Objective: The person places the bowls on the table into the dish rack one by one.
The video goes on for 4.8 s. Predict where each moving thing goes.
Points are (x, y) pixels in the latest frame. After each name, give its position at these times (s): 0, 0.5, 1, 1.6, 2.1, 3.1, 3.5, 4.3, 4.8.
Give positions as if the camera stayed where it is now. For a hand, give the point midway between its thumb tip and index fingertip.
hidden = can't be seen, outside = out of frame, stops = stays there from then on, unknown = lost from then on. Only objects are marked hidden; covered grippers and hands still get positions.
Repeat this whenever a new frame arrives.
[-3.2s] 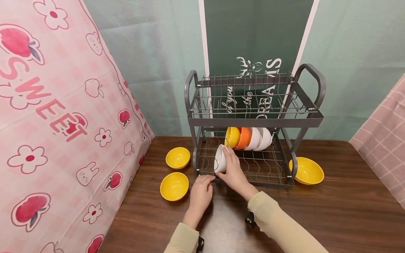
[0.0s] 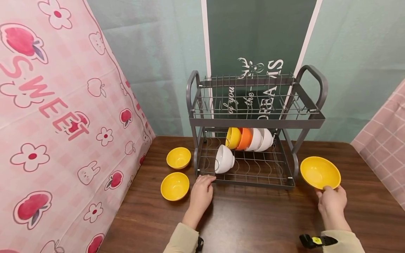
yellow bowl: hidden (321, 169) (314, 167) (283, 172) (254, 183) (245, 181) (246, 180) (250, 171) (249, 165)
left hand: (217, 182) (218, 181) (222, 182) (235, 186) (241, 184) (237, 186) (238, 187) (236, 183) (227, 184)

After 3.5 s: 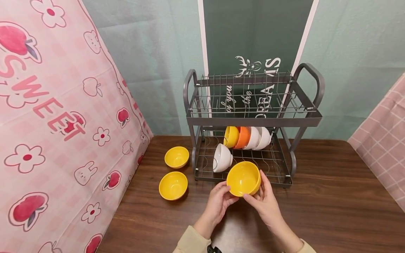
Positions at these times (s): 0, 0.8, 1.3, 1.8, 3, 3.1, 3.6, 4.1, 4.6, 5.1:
yellow bowl: (244, 179) (248, 170) (247, 164) (241, 161) (232, 159) (232, 159) (232, 159) stops
left hand: (237, 186) (234, 182) (225, 183) (222, 182) (221, 182) (221, 182) (222, 183) (221, 183) (220, 183) (193, 184)
right hand: (257, 184) (260, 174) (257, 166) (248, 163) (235, 161) (235, 161) (236, 162) (240, 164) (253, 173) (257, 181)

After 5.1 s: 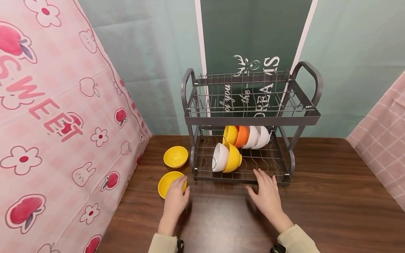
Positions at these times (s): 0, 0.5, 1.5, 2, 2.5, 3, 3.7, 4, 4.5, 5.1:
yellow bowl: (170, 183) (172, 184) (172, 180) (175, 172) (187, 169) (210, 169) (228, 175) (235, 180) (237, 182) (239, 176)
left hand: (192, 184) (189, 194) (187, 193) (191, 181) (205, 179) (227, 185) (240, 195) (244, 200) (244, 202) (242, 195)
right hand: (256, 180) (256, 184) (256, 185) (255, 181) (247, 179) (245, 177) (246, 178) (248, 180) (248, 183) (251, 178)

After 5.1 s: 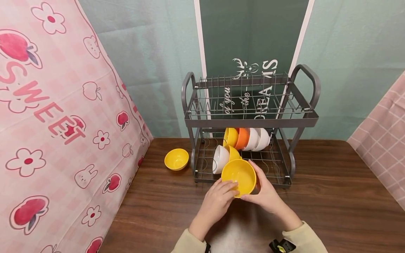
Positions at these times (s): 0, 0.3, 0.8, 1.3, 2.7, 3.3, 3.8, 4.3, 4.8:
yellow bowl: (239, 178) (244, 175) (256, 168) (259, 164) (247, 161) (241, 161) (242, 161) stops
left hand: (241, 197) (235, 189) (224, 183) (221, 183) unknown
right hand: (251, 179) (256, 177) (267, 170) (267, 166) (251, 163) (243, 162) (243, 163) (244, 162) (255, 165)

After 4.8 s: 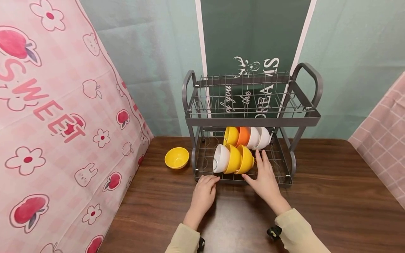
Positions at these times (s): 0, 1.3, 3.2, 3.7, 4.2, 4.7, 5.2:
left hand: (221, 183) (208, 181) (183, 169) (182, 174) (183, 173) (185, 168) (189, 165)
right hand: (255, 164) (261, 181) unknown

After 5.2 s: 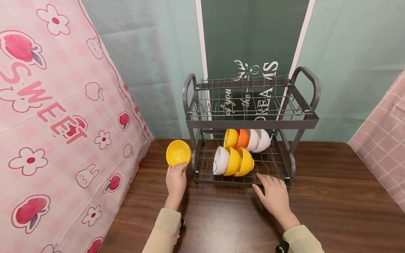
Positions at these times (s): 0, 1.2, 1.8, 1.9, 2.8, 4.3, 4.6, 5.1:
yellow bowl: (178, 153) (199, 154) (220, 158) (223, 161) (239, 175) (263, 164) (268, 163) (267, 164)
left hand: (190, 167) (212, 170) (234, 178) (236, 180) (245, 195) (220, 183) stops
right hand: (261, 181) (251, 170) (247, 172) (247, 172) (248, 178) (272, 166) (277, 165) (273, 166)

